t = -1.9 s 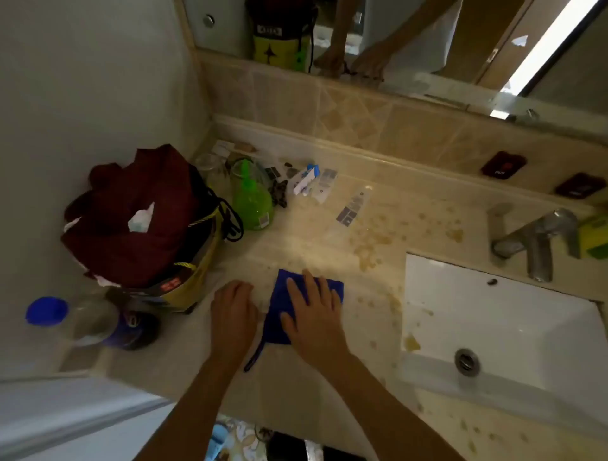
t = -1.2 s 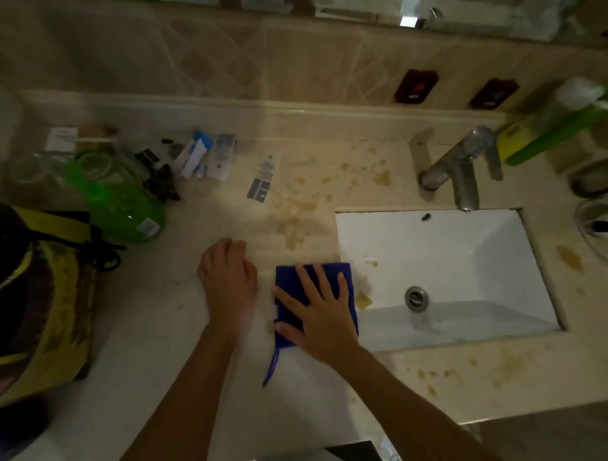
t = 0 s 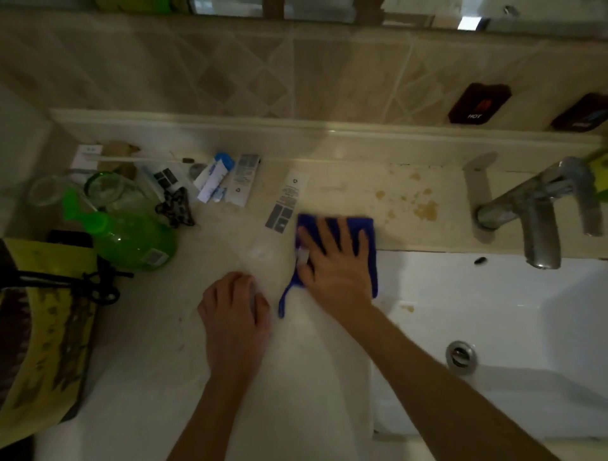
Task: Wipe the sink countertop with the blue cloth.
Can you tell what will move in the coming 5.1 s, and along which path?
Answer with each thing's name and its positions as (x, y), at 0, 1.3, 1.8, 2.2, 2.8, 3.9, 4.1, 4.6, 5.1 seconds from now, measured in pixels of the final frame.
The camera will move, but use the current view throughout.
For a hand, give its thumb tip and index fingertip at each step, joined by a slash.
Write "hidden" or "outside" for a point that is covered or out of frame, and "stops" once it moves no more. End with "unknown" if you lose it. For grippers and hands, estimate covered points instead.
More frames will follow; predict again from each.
blue cloth: (336, 252) (402, 206) (391, 215) (415, 196) (331, 204) (279, 301) (257, 423) (290, 426) (288, 390)
left hand: (258, 300)/(248, 285) (318, 248)/(307, 230) (318, 247)/(307, 229) (317, 245)/(309, 228) (242, 327)/(232, 299) (201, 378)/(201, 354) (202, 379)/(200, 350) (220, 379)/(215, 350) (214, 384)/(219, 354)
right hand: (302, 260)/(305, 230) (378, 204)/(376, 187) (379, 213)/(380, 196) (396, 192)/(403, 174) (306, 207)/(311, 185) (245, 312)/(247, 279) outside/(222, 440) (264, 450)/(248, 413) (258, 398)/(259, 357)

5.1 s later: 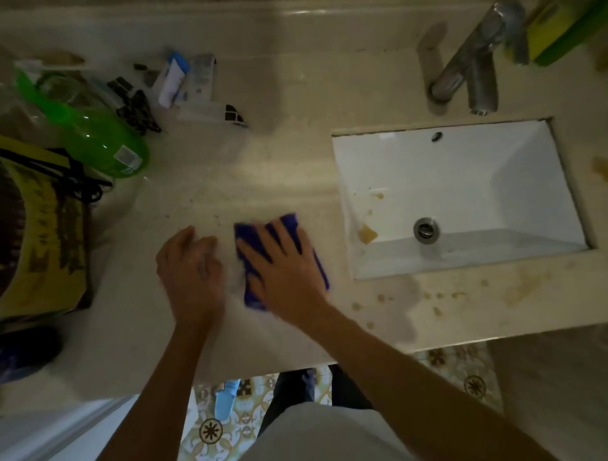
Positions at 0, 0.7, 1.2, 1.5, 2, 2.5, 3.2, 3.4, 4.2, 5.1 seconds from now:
blue cloth: (277, 259) (304, 327) (366, 312) (455, 282) (513, 277) (530, 273) (543, 271) (503, 296) outside outside
left hand: (211, 262)/(210, 241) (224, 260)/(217, 239) (329, 302)/(320, 278) (334, 299)/(335, 275) (383, 290)/(365, 280) (378, 287)/(364, 280) (383, 288)/(367, 273) (455, 281)/(436, 262) (535, 271)/(511, 264) (530, 240)/(519, 242)
right hand: (252, 268)/(248, 237) (280, 341)/(275, 310) (345, 330)/(342, 297) (432, 281)/(434, 254) (488, 279)/(490, 250) (515, 276)/(513, 251) (522, 270)/(527, 245) (492, 313)/(483, 282) outside (598, 173)/outside

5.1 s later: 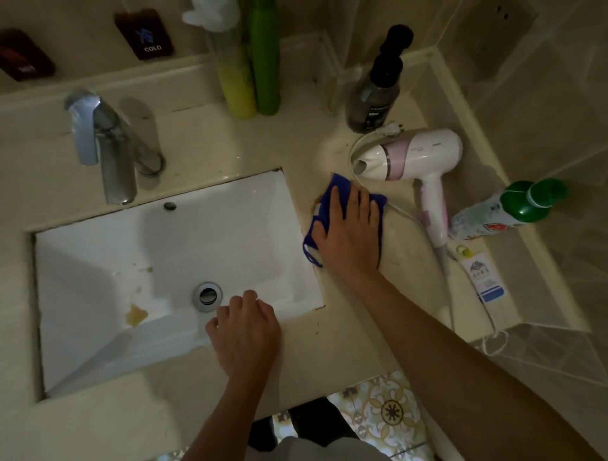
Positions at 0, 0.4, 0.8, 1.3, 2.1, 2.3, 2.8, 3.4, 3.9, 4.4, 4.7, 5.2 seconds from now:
blue cloth: (348, 214) (346, 271) (317, 191) (356, 301) (363, 313) (360, 333) (355, 324) (221, 388) (171, 402) (244, 361) (201, 386) (352, 241)
left hand: (258, 307)/(257, 308) (259, 308)/(259, 313) (258, 309)/(259, 320) (257, 309)/(260, 321) (256, 311)/(258, 324) (257, 310)/(258, 323) (223, 334)/(222, 330) (143, 376)/(144, 373) (73, 407)/(79, 392) (78, 404)/(80, 394) (112, 388)/(122, 366) (221, 341)/(221, 331)
right hand: (322, 222)/(340, 192) (345, 285)/(326, 257) (300, 202)/(301, 177) (344, 321)/(332, 291) (342, 331)/(326, 304) (351, 358)/(330, 336) (343, 336)/(331, 308) (212, 413)/(194, 383) (146, 416)/(141, 372) (219, 359)/(230, 324) (189, 411)/(176, 381) (330, 242)/(342, 215)

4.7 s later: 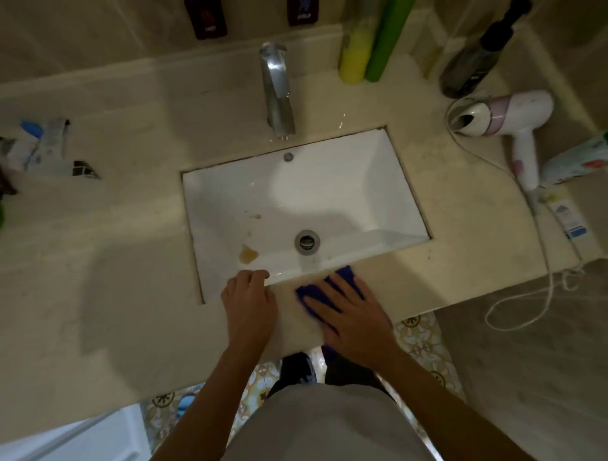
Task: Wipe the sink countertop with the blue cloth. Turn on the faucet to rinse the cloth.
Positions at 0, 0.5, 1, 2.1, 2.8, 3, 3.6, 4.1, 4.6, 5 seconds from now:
blue cloth: (333, 299) (454, 186) (461, 241) (360, 177) (362, 175) (359, 182) (356, 184) (356, 185) (351, 191) (350, 192)
left hand: (259, 298)/(263, 282) (351, 262)/(341, 260) (352, 262)/(340, 265) (282, 77)/(299, 90) (282, 85)/(295, 88) (282, 90)/(296, 89) (285, 86)/(295, 89) (276, 56)/(291, 77) (277, 56)/(291, 72) (270, 49)/(289, 70)
right hand: (323, 319)/(311, 295) (434, 187)/(442, 166) (443, 248)/(443, 225) (370, 159)/(359, 142) (374, 149)/(360, 144) (365, 161)/(356, 147) (362, 166)/(352, 149) (359, 157)/(348, 147) (356, 171)/(343, 156) (353, 171)/(342, 156)

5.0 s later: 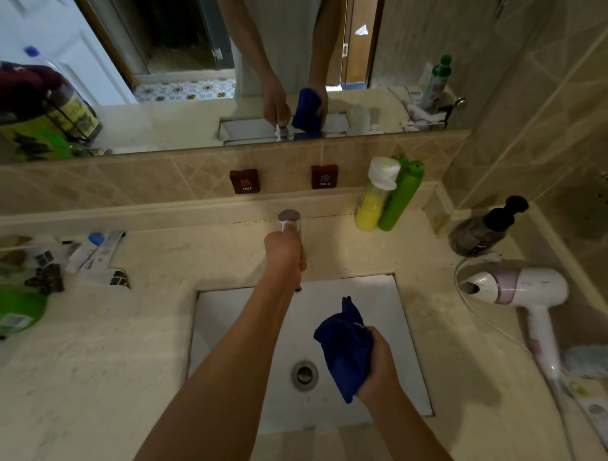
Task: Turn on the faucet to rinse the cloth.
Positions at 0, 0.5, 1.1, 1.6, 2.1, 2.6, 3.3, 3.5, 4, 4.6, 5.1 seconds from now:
blue cloth: (345, 349) (338, 344) (296, 341) (299, 336) (298, 333) (299, 330) (296, 328) (297, 320) (296, 319) (295, 318) (295, 323)
left hand: (286, 220)/(299, 238) (266, 265)/(278, 271) (293, 324)/(303, 323) (288, 323)/(290, 322) (278, 314)/(291, 316) (279, 306)/(295, 307) (290, 301)/(297, 300) (289, 311)/(300, 315) (287, 310)/(292, 325) (282, 302)/(289, 302) (291, 293)/(301, 298)
right hand: (349, 328)/(342, 308) (343, 320)/(336, 306) (300, 323)/(294, 325) (313, 313)/(302, 315) (316, 321)/(313, 316) (302, 308)/(290, 320) (290, 306)/(288, 302) (282, 306)/(283, 311) (286, 314)/(277, 322) (303, 311)/(298, 300) (291, 300)/(286, 305)

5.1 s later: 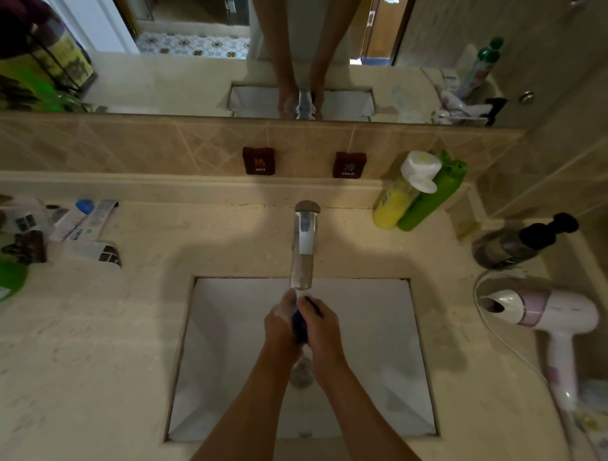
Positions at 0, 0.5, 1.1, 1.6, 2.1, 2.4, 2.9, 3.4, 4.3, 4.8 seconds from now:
blue cloth: (300, 325) (294, 342) (298, 319) (304, 313) (297, 336) (291, 322) (307, 318) (300, 330) (309, 321) (302, 320)
left hand: (299, 292)/(309, 297) (287, 317)/(291, 320) (275, 306)/(284, 303) (286, 300)/(293, 301) (293, 308)/(298, 315) (277, 304)/(275, 307) (288, 290)/(296, 289) (291, 301)/(303, 311) (299, 296)/(308, 313) (295, 295)/(300, 301)
right hand: (299, 300)/(293, 305) (289, 312)/(285, 317) (305, 317)/(297, 315) (293, 305)/(292, 304) (292, 300)/(290, 311) (299, 312)/(294, 311) (305, 314)/(300, 299) (301, 295)/(293, 307) (319, 308)/(309, 305) (313, 300)/(299, 307)

